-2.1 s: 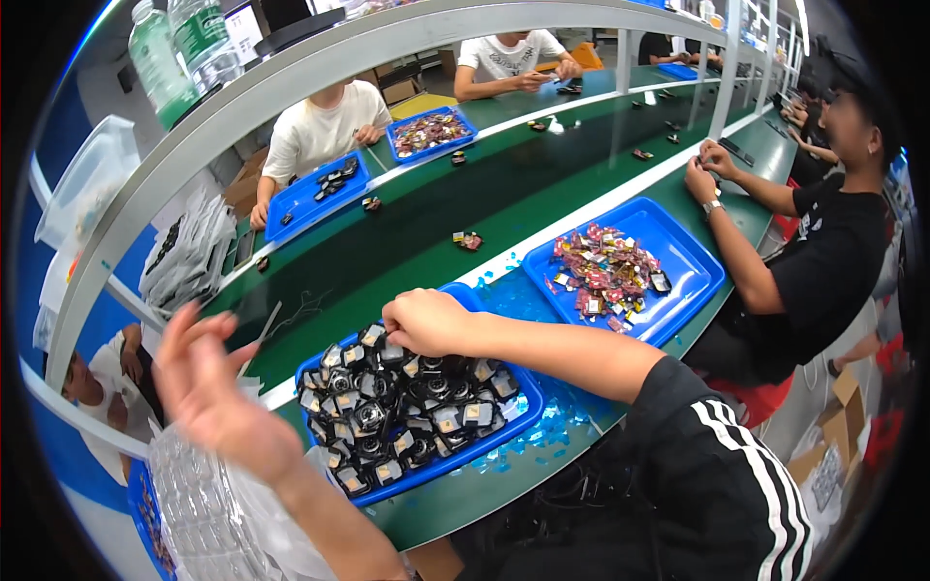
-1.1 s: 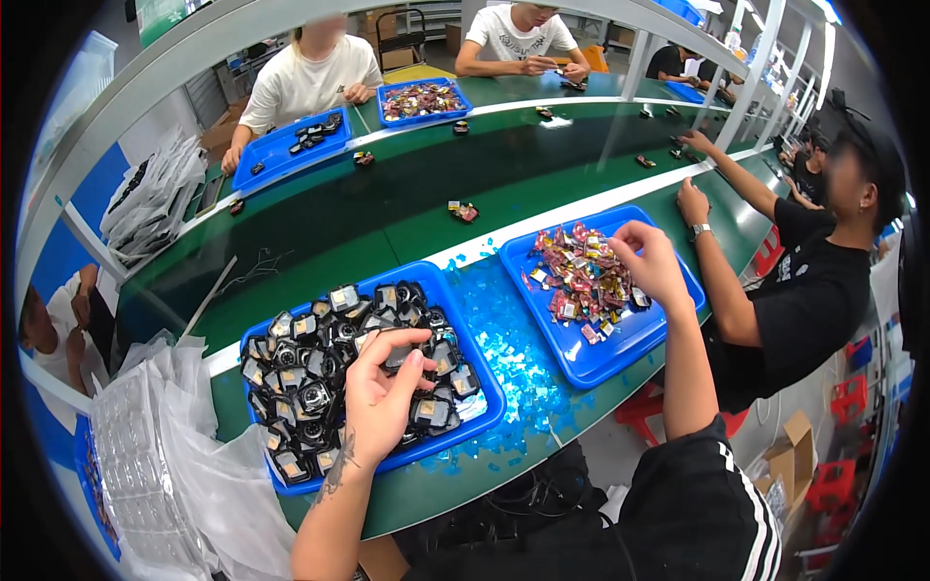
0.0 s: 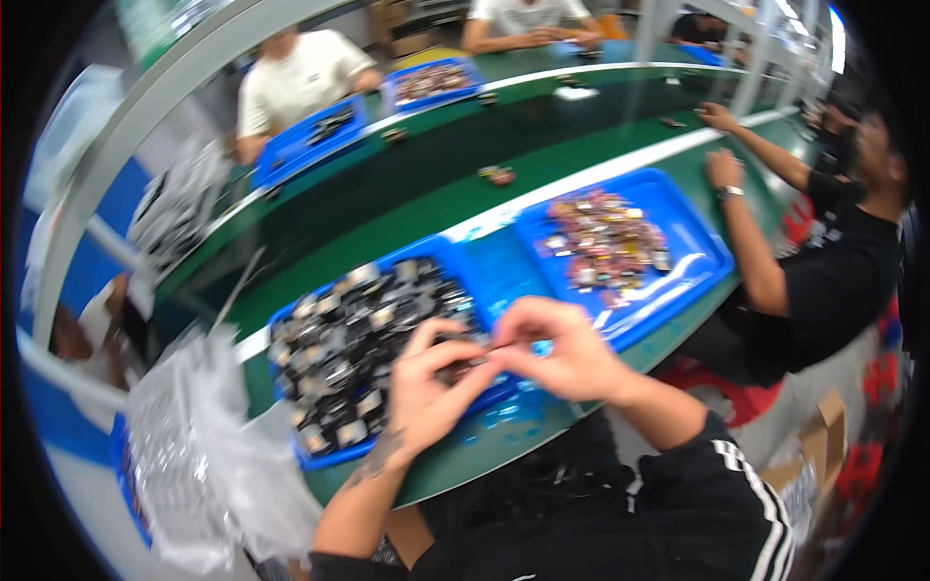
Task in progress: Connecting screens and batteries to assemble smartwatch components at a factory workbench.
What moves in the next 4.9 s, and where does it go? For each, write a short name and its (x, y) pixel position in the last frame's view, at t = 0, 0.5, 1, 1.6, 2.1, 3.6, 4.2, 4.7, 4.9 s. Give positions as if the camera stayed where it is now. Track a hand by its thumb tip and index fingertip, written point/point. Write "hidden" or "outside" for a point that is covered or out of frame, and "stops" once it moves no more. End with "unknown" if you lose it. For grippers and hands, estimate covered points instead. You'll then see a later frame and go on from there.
black smartwatch case with screen: (456, 363) (424, 363) (422, 360) (418, 357) (428, 331) (442, 337) (453, 342) (450, 333) (448, 334)
red circuit board with battery: (491, 350) (466, 355) (462, 352) (465, 339) (448, 356) (469, 361) (461, 361) (453, 350) (450, 348)
left hand: (492, 372)/(484, 355) (473, 369)/(471, 352) (470, 366)/(469, 354) (447, 351)/(455, 315) (451, 350)/(445, 305) (458, 361)/(470, 334) (479, 368)/(483, 336) (471, 362)/(464, 319) (466, 360)/(458, 313)
right hand: (495, 361)/(497, 349) (478, 351)/(484, 342) (485, 358)/(488, 349) (488, 326)/(484, 314) (467, 341)/(461, 330) (488, 349)/(485, 341) (489, 354)/(494, 330) (483, 345)/(507, 340) (484, 345)/(510, 345)

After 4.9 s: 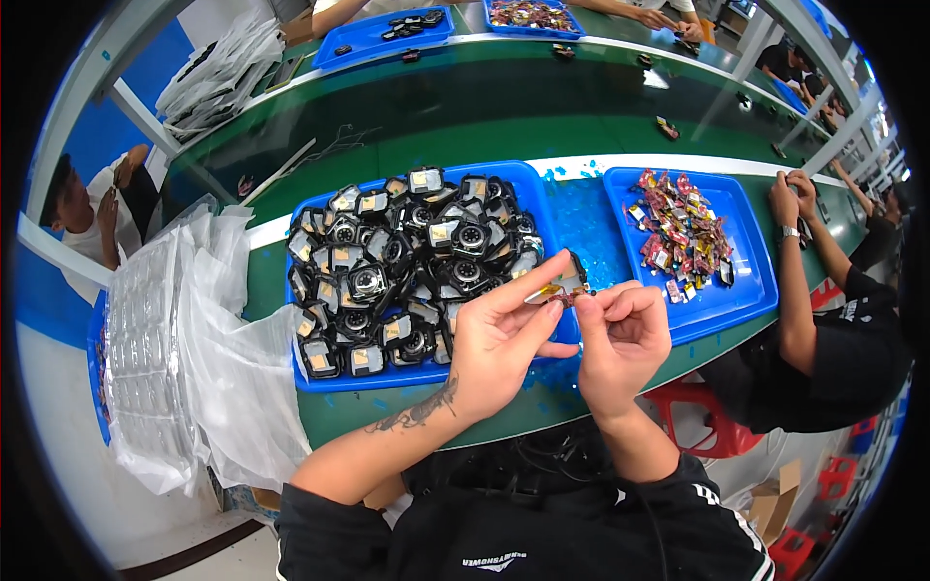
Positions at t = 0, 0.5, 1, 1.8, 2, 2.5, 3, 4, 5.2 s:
black smartwatch case with screen: (570, 276) (566, 283) (524, 249) (584, 120) stops
red circuit board with battery: (555, 292) (552, 291) (521, 256) (567, 112) stops
black smartwatch case with screen: hidden hidden hidden hidden (438, 192) (502, 257) (500, 273) (520, 274) (552, 261)
red circuit board with battery: hidden hidden hidden hidden hidden hidden (695, 207) (564, 291) (556, 287)
left hand: (559, 310)/(563, 253) (553, 303)/(538, 246) (528, 285)/(477, 222) (565, 385)/(588, 402) (426, 233)/(354, 196) (509, 263)/(488, 242) (508, 269)/(501, 251) (561, 306)/(559, 292) (538, 287)/(541, 228)
right hand: (581, 299)/(608, 309) (561, 306)/(579, 259) (550, 259)/(560, 210) (418, 178)/(427, 165) (438, 195)/(443, 180) (638, 193)/(634, 187) (698, 209)/(701, 205) (568, 288)/(578, 283) (584, 301)/(577, 281)

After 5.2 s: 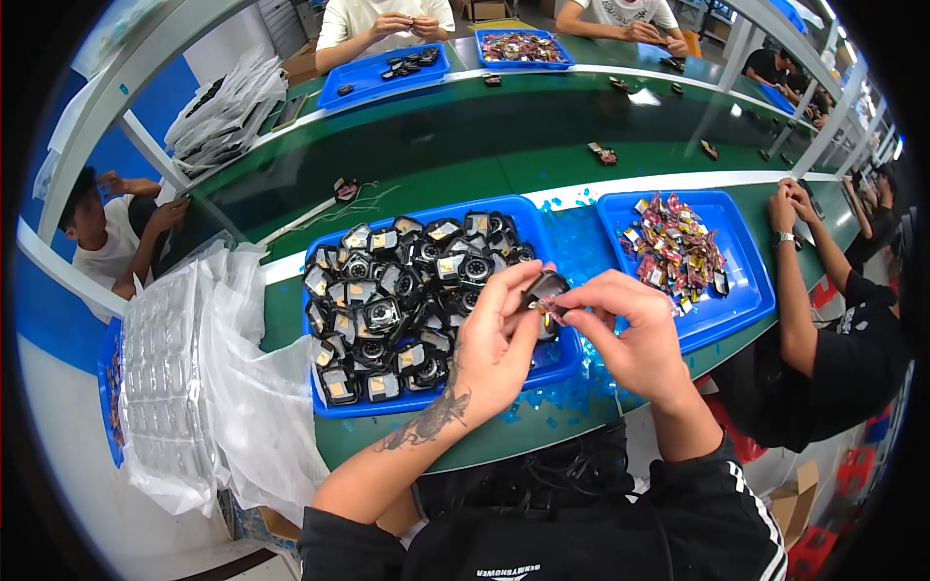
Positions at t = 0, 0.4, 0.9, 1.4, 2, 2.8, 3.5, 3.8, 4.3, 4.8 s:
black smartwatch case with screen: (546, 288) (563, 299) (559, 299) (567, 305) (567, 312) (568, 320) (550, 316) (539, 226) (540, 163) (570, 162)
red circuit board with battery: (551, 311) (569, 344) (554, 347) (562, 341) (573, 353) (568, 305) (553, 308) (517, 227) (529, 155) (561, 152)
left hand: (535, 312)/(535, 258) (551, 326)/(555, 275) (553, 331)/(557, 281) (549, 332)/(557, 279) (555, 341)/(570, 309) (567, 343)/(571, 326) (557, 333)/(546, 266) (550, 327)/(528, 268) (618, 444)/(651, 443) (565, 385)/(557, 364)
right hand: (578, 322)/(570, 304) (578, 326)/(579, 312) (568, 319)/(570, 310) (566, 310)/(598, 298) (585, 334)/(581, 321) (579, 331)/(590, 304) (567, 325)/(580, 291) (554, 231)/(553, 184) (542, 162)/(553, 141) (478, 296)/(479, 267)

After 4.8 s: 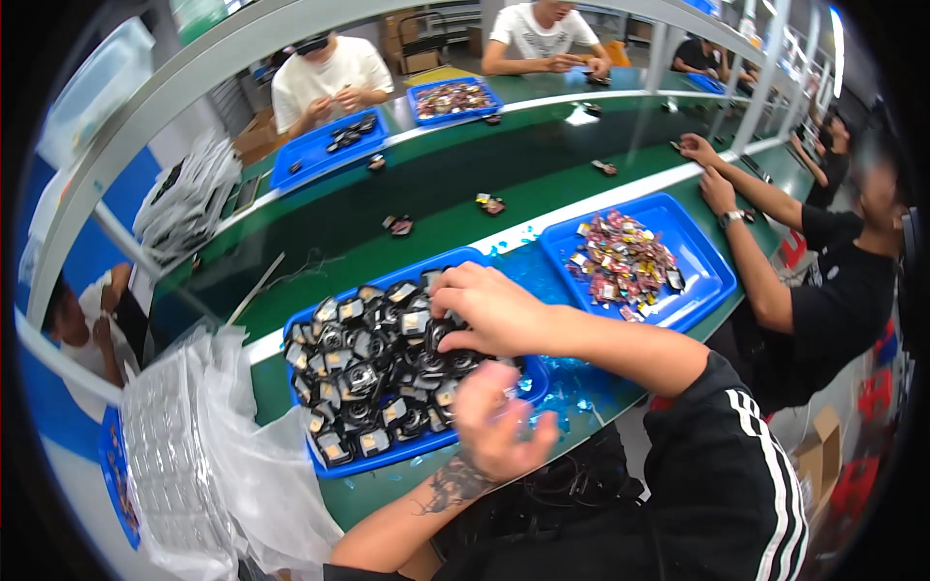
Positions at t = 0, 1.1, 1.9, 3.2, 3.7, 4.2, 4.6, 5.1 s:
black smartwatch case with screen: (440, 333) (490, 366) (481, 373) (504, 351) (520, 343) (512, 337) stops
red circuit board with battery: hidden (549, 335) (512, 346) (541, 343) (537, 364) (533, 384) (536, 373) (522, 369)
left hand: (538, 408)/(519, 390) (533, 365)/(528, 335) (525, 362)/(521, 350) (521, 360)/(518, 320) (502, 368)/(490, 329) (493, 365)/(476, 322) (492, 336)/(509, 319) (508, 359)/(509, 322)
right hand: (448, 343)/(444, 317) (565, 308)/(570, 300) (528, 348)/(533, 340) (567, 323)/(570, 310) (529, 354)/(528, 341) (507, 356)/(506, 352) (541, 352)/(539, 339) (525, 347)/(524, 338)

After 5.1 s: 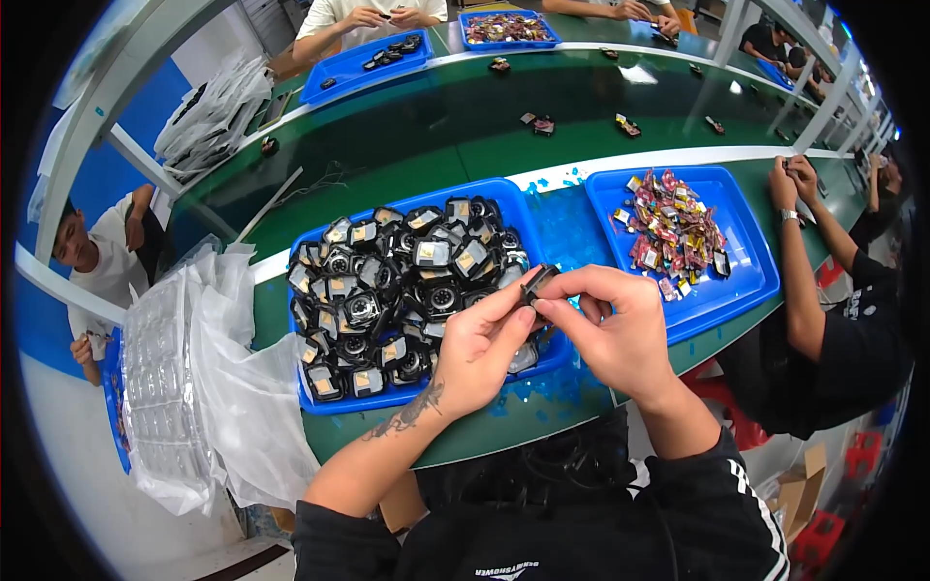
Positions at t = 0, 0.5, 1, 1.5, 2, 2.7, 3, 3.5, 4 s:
black smartwatch case with screen: (538, 283) (545, 288) (531, 283) (538, 307) (532, 304) (518, 151) (528, 153) (561, 138) (561, 138)
red circuit board with battery: (542, 331) (554, 339) (547, 321) (555, 322) (549, 292) (513, 137) (527, 143) (557, 127) (557, 127)
black smartwatch case with screen: (522, 357) (522, 357) (522, 357) (522, 357) (522, 357) (522, 357) (522, 357) (525, 349) (522, 309)
left hand: (528, 313)/(536, 270) (528, 313)/(536, 270) (528, 322)/(552, 282) (548, 333)/(552, 313) (547, 322)/(547, 269) (562, 357)/(589, 352) (587, 433)/(619, 434) (564, 415)/(599, 433) (504, 296)/(520, 281)
right hand: (550, 304)/(550, 292) (548, 300)/(576, 300) (573, 314)/(567, 298) (580, 321)/(576, 310) (562, 314)/(581, 281) (528, 155)/(535, 130) (529, 160)/(546, 140) (531, 340)/(547, 326) (586, 246)/(595, 231)

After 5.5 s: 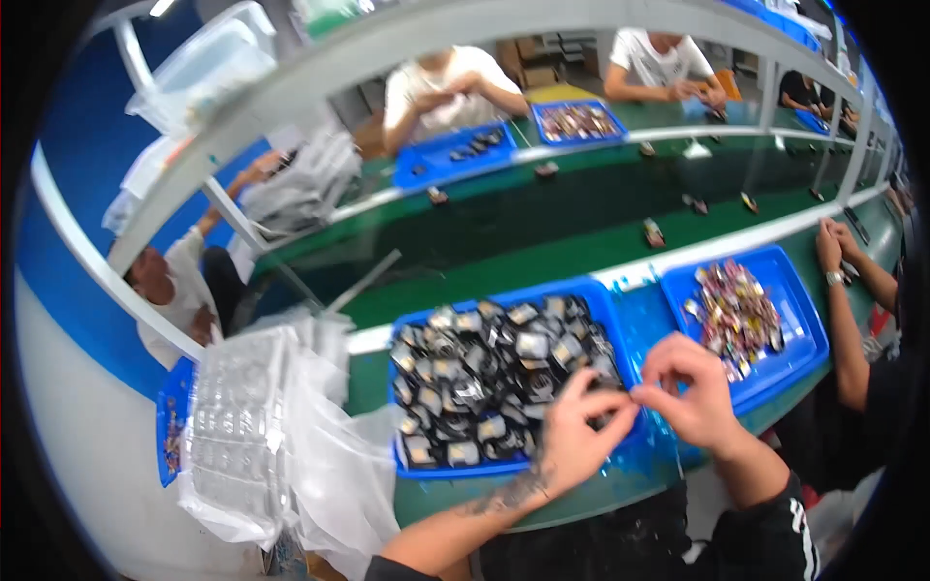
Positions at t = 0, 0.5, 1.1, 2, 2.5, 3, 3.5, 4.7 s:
black smartwatch case with screen: (600, 404) (605, 404) (595, 404) (616, 368) (624, 369) (627, 376) (621, 365) (622, 381)
red circuit board with battery: (636, 394) (661, 377) (628, 403) (625, 391) (625, 400) (625, 396) (624, 392) (629, 368)
left hand: (631, 412)/(631, 399) (631, 404)/(628, 402) (620, 404)/(617, 401) (611, 391)/(607, 345) (621, 400)/(621, 355) (624, 406)/(624, 361) (615, 392)/(618, 353) (621, 397)/(614, 347)
right hand: (637, 393)/(650, 389) (660, 384)/(656, 368) (643, 398)/(648, 391) (628, 392)/(626, 378) (628, 387)/(629, 378) (629, 390)/(639, 383) (640, 404)/(638, 382) (631, 391)/(646, 361)

